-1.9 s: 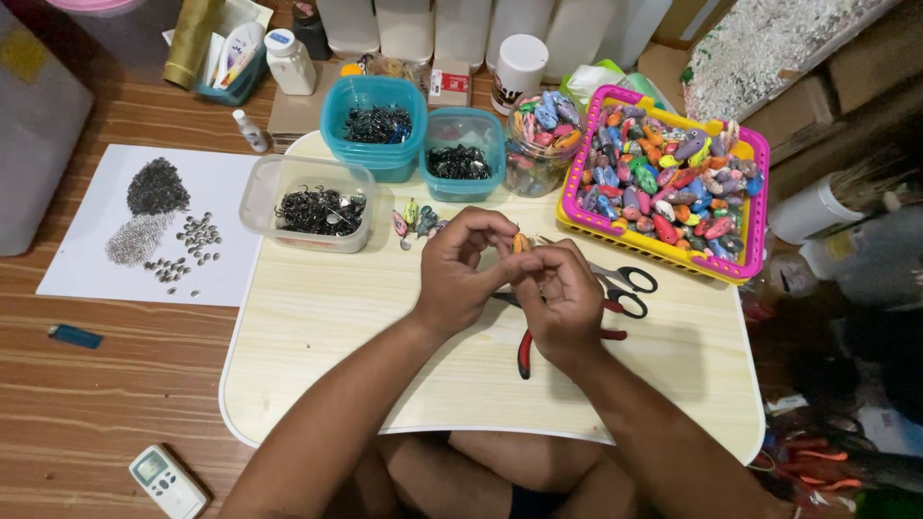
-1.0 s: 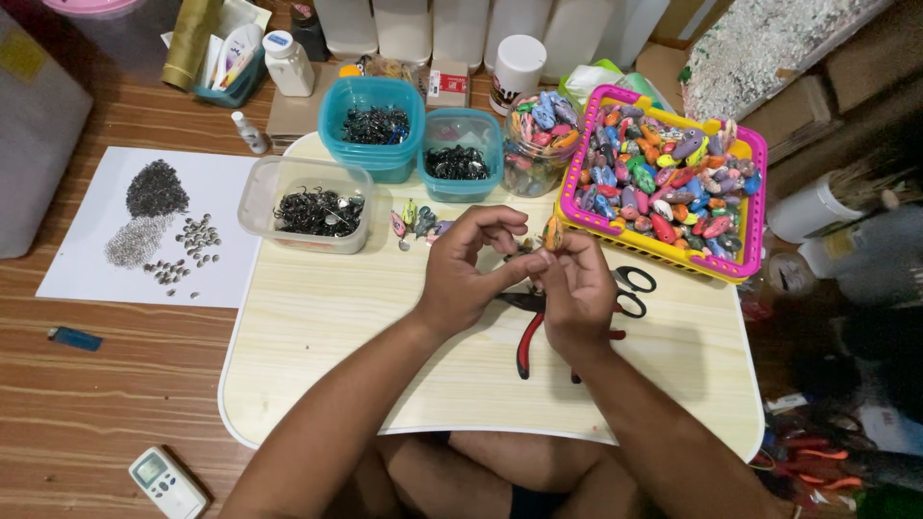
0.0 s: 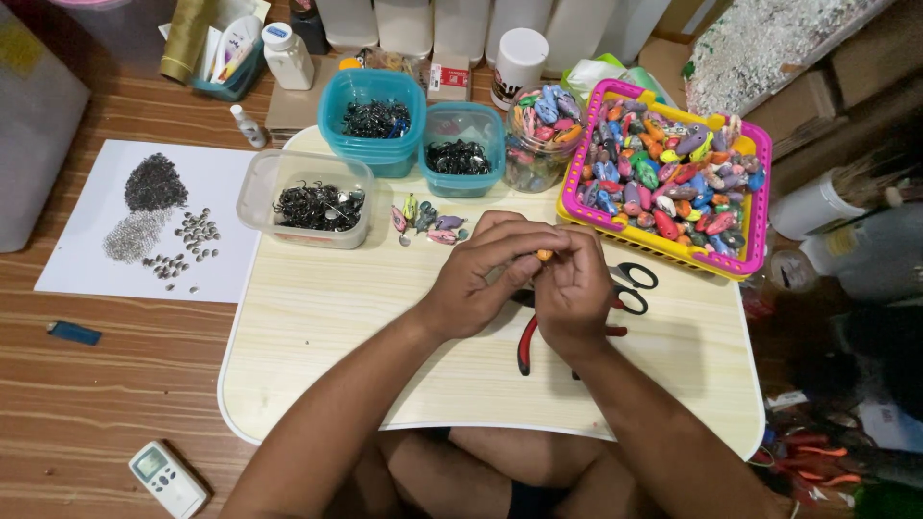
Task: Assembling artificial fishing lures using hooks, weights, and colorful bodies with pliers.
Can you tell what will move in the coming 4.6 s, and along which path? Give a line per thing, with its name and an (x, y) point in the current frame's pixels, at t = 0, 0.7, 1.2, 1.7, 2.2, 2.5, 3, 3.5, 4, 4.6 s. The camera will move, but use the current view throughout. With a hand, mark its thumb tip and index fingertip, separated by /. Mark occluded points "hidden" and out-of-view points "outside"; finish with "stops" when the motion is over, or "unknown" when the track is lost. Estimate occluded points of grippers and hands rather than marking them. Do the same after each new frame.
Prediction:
orange fishing lure with hook: (544, 255) (528, 237) (526, 246) (521, 241) (533, 244) (523, 246) (516, 243) (520, 253) stops
left hand: (539, 260)/(568, 237) (532, 248)/(541, 225) (536, 251)/(532, 235) (526, 240)/(527, 231) (530, 249)/(537, 234) (534, 249)/(538, 234) (529, 246)/(525, 235) (528, 255)/(530, 245) (532, 265)/(532, 252) (533, 272)/(533, 260)
right hand: (537, 246)/(541, 238) (544, 244)/(549, 227) (579, 234)/(581, 232) (595, 223)/(618, 202) (546, 248)/(545, 210) (541, 248)/(543, 219) (566, 237)/(552, 233) (540, 249)/(535, 244) (557, 256)/(553, 252) (569, 271)/(555, 267)

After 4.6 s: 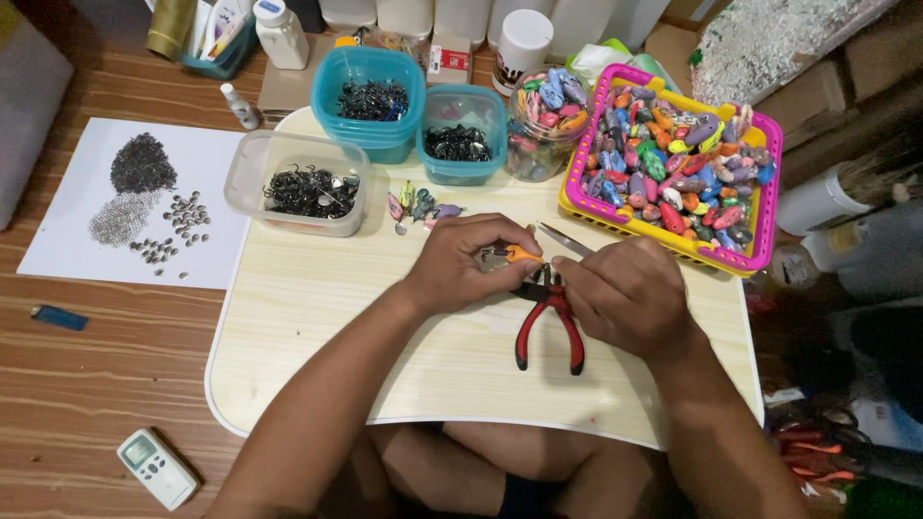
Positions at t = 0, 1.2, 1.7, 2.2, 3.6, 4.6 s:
orange fishing lure with hook: (521, 254) (549, 257) (575, 230) (564, 241) stops
left hand: (534, 268)/(534, 255) (552, 275)/(559, 236) (537, 245)/(536, 226) (536, 237)/(539, 228) (537, 237)/(547, 226) (539, 245)/(540, 241)
right hand: (572, 267)/(557, 263) (551, 265)/(549, 249) (583, 239)/(579, 218) (563, 253)/(561, 230) (567, 250)/(568, 228) (597, 241)/(593, 238)

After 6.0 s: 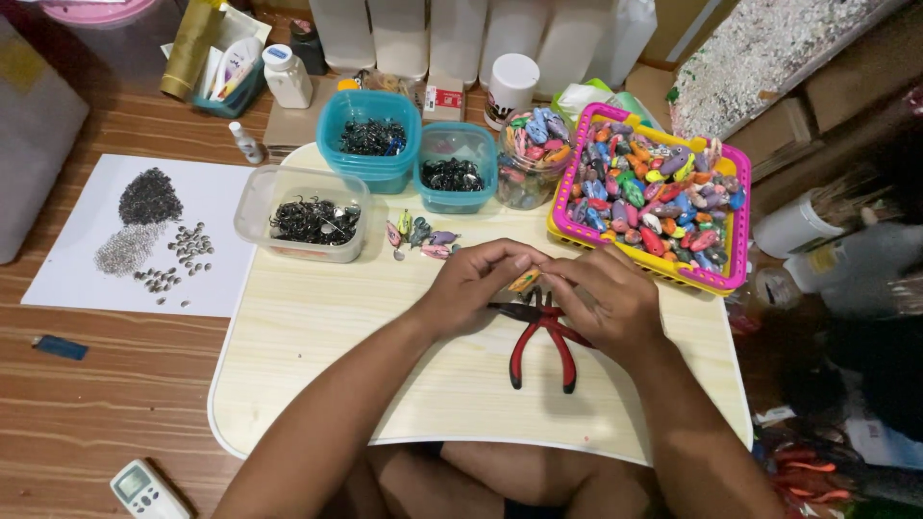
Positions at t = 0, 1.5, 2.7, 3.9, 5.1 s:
orange fishing lure with hook: (525, 280) (535, 260) (523, 257) (539, 271) (547, 267)
left hand: (525, 260)/(546, 260) (538, 275)/(547, 260) (532, 273)/(531, 267) (537, 265)/(551, 251) (539, 267)/(542, 261)

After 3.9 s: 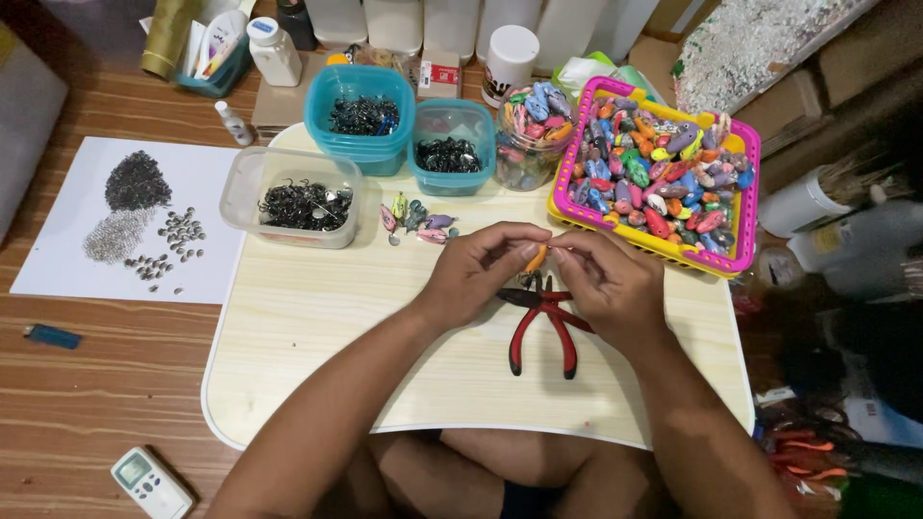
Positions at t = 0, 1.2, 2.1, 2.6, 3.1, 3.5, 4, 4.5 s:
orange fishing lure with hook: (537, 258) (544, 254) (538, 267) (533, 269) (515, 244) (521, 242) stops
left hand: (534, 252)/(549, 237) (537, 254)/(540, 248) (535, 259)/(535, 251) (539, 264)/(526, 245) (518, 234)/(512, 214) (532, 244)/(521, 214) (536, 250)/(517, 213) (538, 254)/(519, 215)
right hand: (556, 250)/(551, 244) (561, 249)/(557, 245) (558, 246)/(562, 243) (559, 249)/(554, 247) (546, 261)/(548, 253) (550, 268)/(554, 265) stops

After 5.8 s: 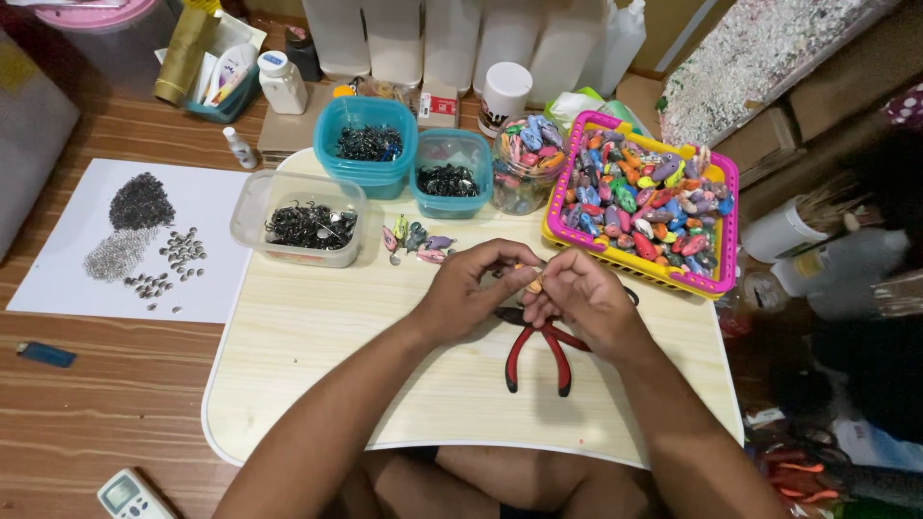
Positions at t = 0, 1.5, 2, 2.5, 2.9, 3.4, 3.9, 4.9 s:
left hand: (538, 279)/(539, 267) (529, 263)/(532, 267) (528, 263)/(536, 251) (536, 277)/(544, 251) (535, 276)/(543, 251) (540, 285)/(545, 257) stops
right hand: (554, 280)/(547, 274) (545, 280)/(544, 265) (545, 283)/(546, 263) (563, 282)/(561, 256) (552, 286)/(556, 255) (555, 286)/(558, 261) stops

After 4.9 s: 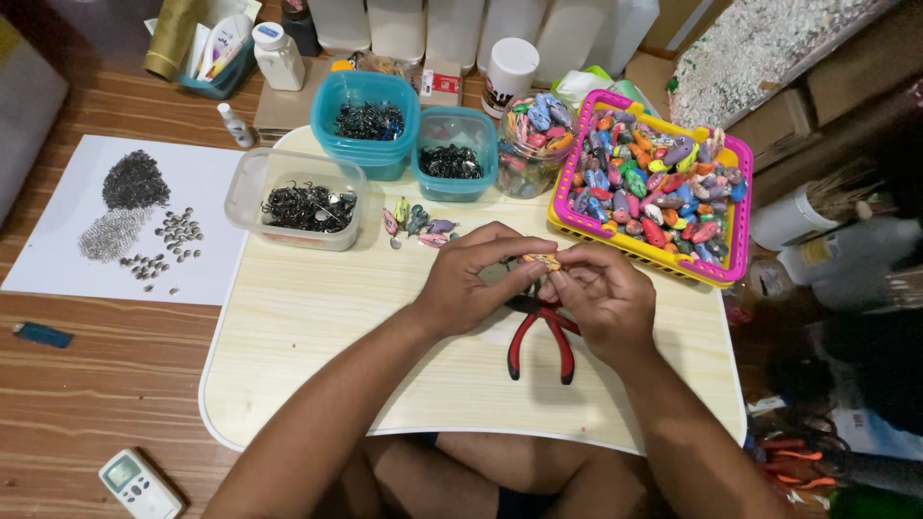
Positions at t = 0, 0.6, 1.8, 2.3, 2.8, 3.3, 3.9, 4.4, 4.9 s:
orange fishing lure with hook: (542, 262) (542, 259) (546, 257) (546, 256) (539, 255) (521, 228) (513, 235) (513, 239) (517, 243)
red-handled long-nose pliers: (542, 308) (542, 308) (542, 308) (542, 308) (542, 308) (542, 308) (540, 304) (607, 307) (583, 277)
left hand: (542, 272)/(549, 246) (531, 255)/(542, 224) (537, 266)/(541, 236) (541, 271)/(541, 241) (534, 263)/(532, 239) (511, 230)/(515, 204) (531, 258)/(517, 209) (529, 268)/(521, 214) (532, 268)/(521, 208)
right hand: (555, 278)/(562, 254) (544, 286)/(564, 267) (552, 280)/(572, 256) (556, 278)/(571, 250) (545, 275)/(559, 257) (543, 276)/(548, 260) (561, 345)/(552, 299) (642, 342)/(623, 335) (589, 298)/(570, 272)

